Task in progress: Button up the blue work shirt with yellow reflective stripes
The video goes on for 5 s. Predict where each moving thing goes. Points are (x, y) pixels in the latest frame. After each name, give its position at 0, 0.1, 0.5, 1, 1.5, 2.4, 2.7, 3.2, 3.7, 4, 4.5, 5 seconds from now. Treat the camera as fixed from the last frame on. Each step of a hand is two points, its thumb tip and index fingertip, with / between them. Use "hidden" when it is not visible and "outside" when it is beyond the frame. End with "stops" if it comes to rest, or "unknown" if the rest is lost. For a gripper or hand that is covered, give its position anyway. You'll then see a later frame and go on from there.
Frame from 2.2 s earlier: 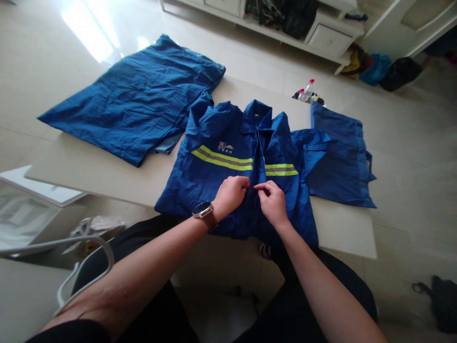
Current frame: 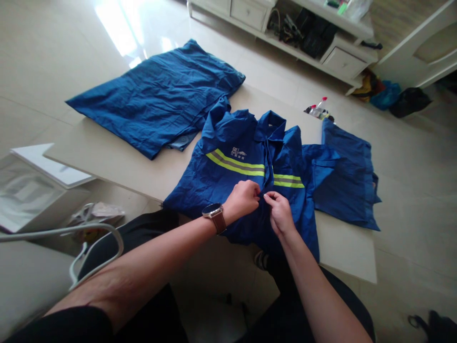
blue work shirt with yellow reflective stripes: (258, 176) (258, 176) (258, 177) (255, 187) (255, 191) (256, 194) (256, 195) (256, 196) (256, 200) (257, 202) (258, 204) (256, 195)
left hand: (257, 199)/(260, 198) (255, 199)/(260, 199) (257, 204)/(257, 205) (256, 190)/(252, 186) (251, 191)/(252, 192) (253, 191)/(257, 186) (249, 192)/(257, 188) (254, 191)/(260, 190) (254, 191)/(259, 192) (261, 193)/(263, 191) (258, 195)/(262, 185) (219, 155)/(213, 136)
right hand: (263, 193)/(265, 196) (263, 193)/(265, 197) (264, 193)/(264, 191) (264, 209)/(256, 199) (263, 195)/(262, 198) (265, 195)/(261, 194) (264, 193)/(261, 193) (263, 193)/(262, 193) (263, 193)/(261, 193) (265, 194)/(262, 194) (267, 190)/(267, 194) (303, 190)/(311, 186)

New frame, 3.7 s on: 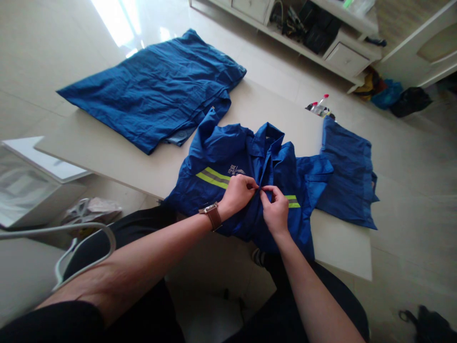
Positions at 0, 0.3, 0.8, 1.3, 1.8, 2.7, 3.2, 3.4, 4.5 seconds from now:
left hand: (253, 189)/(258, 190) (260, 191)/(262, 189) (257, 193)/(261, 183) (218, 151)/(212, 131) (197, 141)/(198, 138) (251, 180)/(255, 174) (255, 178)/(258, 176) (257, 176)/(258, 174) (265, 174)/(265, 175)
right hand: (262, 190)/(260, 190) (264, 191)/(261, 192) (266, 187)/(266, 191) (302, 188)/(310, 184) (332, 181)/(334, 183) (266, 182)/(264, 181) (272, 183)/(264, 178) (272, 178)/(265, 178) (270, 175)/(266, 178)

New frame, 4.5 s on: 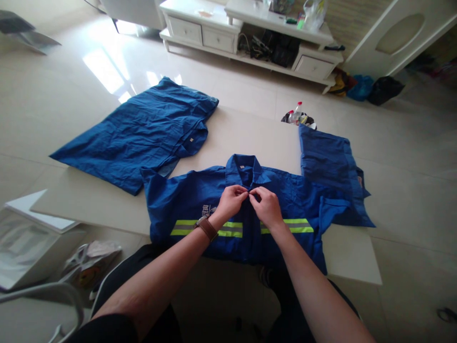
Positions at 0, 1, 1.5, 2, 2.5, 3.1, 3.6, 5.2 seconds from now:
blue work shirt with yellow reflective stripes: (246, 219) (246, 220) (252, 223) (253, 228) (253, 228) (253, 226) (250, 221) (246, 220)

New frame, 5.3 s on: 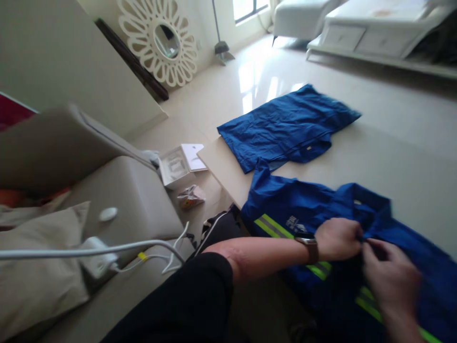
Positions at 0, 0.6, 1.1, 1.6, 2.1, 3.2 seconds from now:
left hand: (362, 242)/(367, 242) (352, 234)/(364, 235) (348, 232)/(364, 236) (356, 238)/(362, 239) (354, 237)/(359, 239) (355, 229)/(359, 226)

